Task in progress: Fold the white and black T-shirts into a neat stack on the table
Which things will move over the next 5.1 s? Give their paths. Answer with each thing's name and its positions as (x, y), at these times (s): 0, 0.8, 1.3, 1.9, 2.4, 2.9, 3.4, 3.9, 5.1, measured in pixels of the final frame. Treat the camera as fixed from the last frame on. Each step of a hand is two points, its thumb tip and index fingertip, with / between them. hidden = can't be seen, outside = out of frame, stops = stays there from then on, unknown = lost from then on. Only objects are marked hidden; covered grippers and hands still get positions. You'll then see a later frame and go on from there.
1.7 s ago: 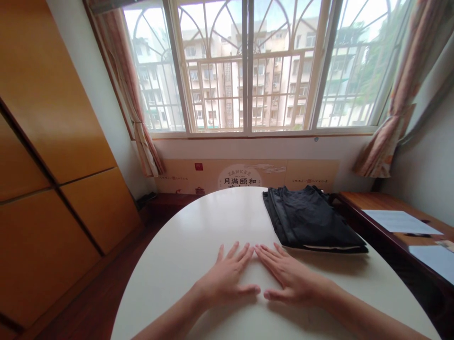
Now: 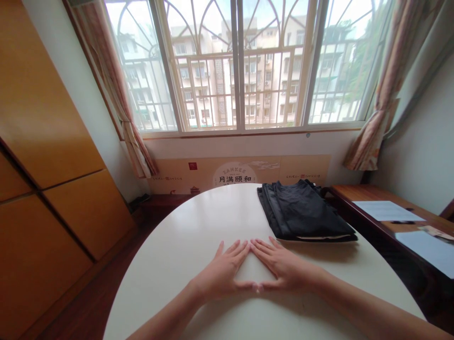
black T-shirt: (305, 210) (305, 210) (305, 210) (305, 210) (300, 207) (253, 209) (221, 220) hidden (201, 204)
black T-shirt: hidden hidden hidden hidden hidden (313, 208) (313, 208) (313, 208) (302, 208)
right hand: (258, 294)/(247, 246) (258, 293)/(247, 245) (257, 293)/(247, 246) (270, 236)/(268, 242) (304, 203)/(303, 208) (241, 166)/(247, 169) (245, 172)/(247, 171) (253, 184)/(251, 182) (291, 192)/(290, 194)

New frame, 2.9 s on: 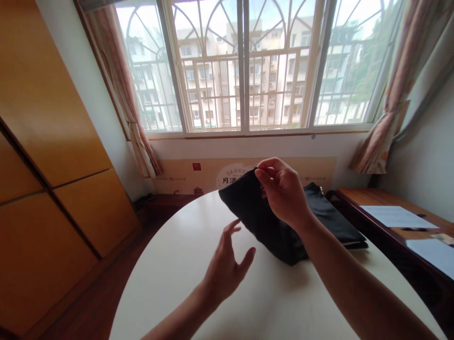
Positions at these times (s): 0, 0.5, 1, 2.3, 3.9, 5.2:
black T-shirt: (264, 215) (229, 224) hidden (206, 205) hidden hidden
black T-shirt: (333, 220) (333, 220) (333, 220) (311, 213) (226, 240) (199, 193)
left hand: (248, 248)/(238, 223) (211, 212)/(211, 227) unknown
right hand: (251, 169)/(256, 172) (253, 175)/(254, 174) (260, 187)/(257, 185) (297, 196)/(297, 197) (239, 220)/(243, 223) (256, 179)/(253, 181)

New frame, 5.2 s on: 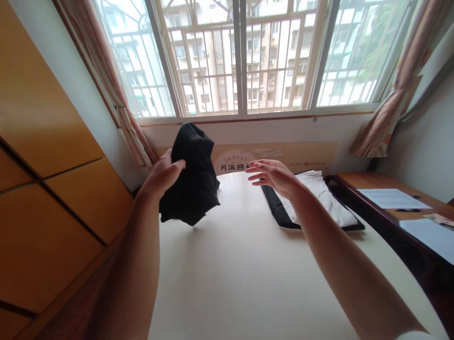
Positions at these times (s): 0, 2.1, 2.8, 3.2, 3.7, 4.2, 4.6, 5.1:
black T-shirt: (190, 179) (181, 211) stops
off-white T-shirt: (318, 196) (248, 226) (227, 216) (246, 209) (196, 181) (199, 187) (203, 188) (197, 190)
black T-shirt with pink print: (282, 214) (282, 214) (282, 214) (282, 214) (282, 214) (282, 214) (306, 200) (291, 185)
left hand: (185, 163)/(185, 156) (241, 174)/(236, 186) (217, 172)/(211, 179) (235, 178)/(234, 187) (180, 141)/(180, 140) (201, 190)/(196, 182) (200, 181)/(191, 177) (268, 192)/(261, 195)
right hand: (252, 163)/(249, 166) (278, 146)/(281, 146) (250, 174)/(251, 178) (263, 145)/(264, 152) (274, 154)/(274, 158) (291, 182)/(295, 186) (292, 198)/(294, 198) (274, 156)/(278, 160)

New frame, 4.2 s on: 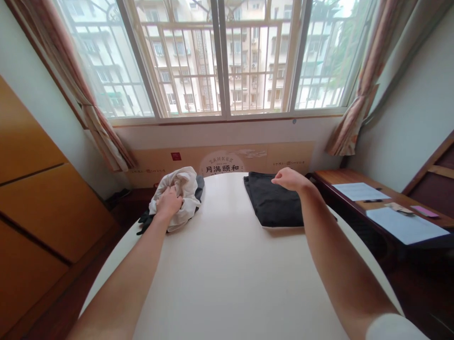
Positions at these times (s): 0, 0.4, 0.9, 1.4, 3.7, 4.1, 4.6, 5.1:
off-white T-shirt: (179, 195) (182, 196) (162, 202) stops
black T-shirt with pink print: (282, 201) (286, 202) hidden hidden (197, 207) (187, 243) (189, 256) (157, 187)
left hand: (182, 198)/(177, 189) (180, 188)/(170, 185) (248, 196)/(242, 200) (227, 179)/(225, 184) (184, 161)/(184, 168) (180, 176)/(181, 185) (208, 225)/(206, 206) (124, 148)/(114, 148)
right hand: (272, 184)/(276, 187) (274, 199)/(276, 200) (251, 160)/(256, 163) (272, 126)/(274, 136) (252, 144)/(253, 145) (227, 210)/(227, 185) (223, 179)/(227, 181) (244, 152)/(242, 145)

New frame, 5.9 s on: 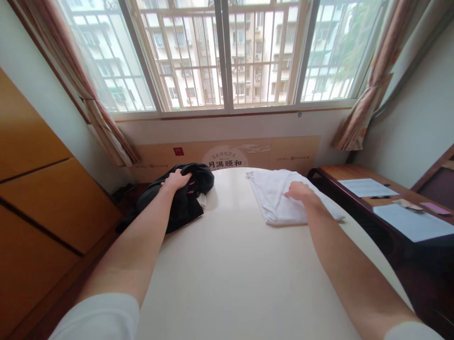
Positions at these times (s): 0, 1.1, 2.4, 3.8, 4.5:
black T-shirt with pink print: (174, 198) (129, 217) stops
white T-shirt: (287, 196) (261, 182) (193, 221) (228, 223) (232, 191)
left hand: (193, 173)/(182, 171) (215, 170)/(212, 173) (176, 150)/(171, 151) (227, 199)/(219, 197) (185, 152)/(184, 158)
right hand: (285, 194)/(288, 190) (257, 149)/(259, 154) (210, 206)/(207, 206) (255, 154)/(258, 160) (290, 134)/(294, 150)

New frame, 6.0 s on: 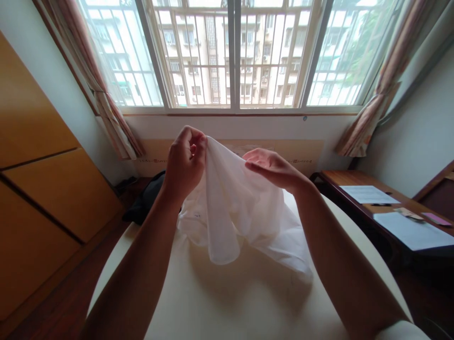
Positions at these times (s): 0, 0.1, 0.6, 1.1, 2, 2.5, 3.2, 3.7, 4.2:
white T-shirt: (238, 203) (233, 207) (247, 194) (243, 184) (224, 161) (235, 181) (177, 169) (173, 184) (171, 183)
left hand: (210, 136)/(208, 143) (207, 134)/(204, 142) (246, 163)/(235, 146) (209, 146)/(210, 148) (181, 131)/(181, 135) (239, 189)/(236, 177) (138, 81)/(128, 87) (201, 169)/(181, 158) (192, 194)/(186, 174)
right hand: (243, 169)/(244, 164) (238, 199)/(236, 190) (285, 119)/(269, 129) (271, 141)/(280, 155) (279, 140)/(272, 144) unknown

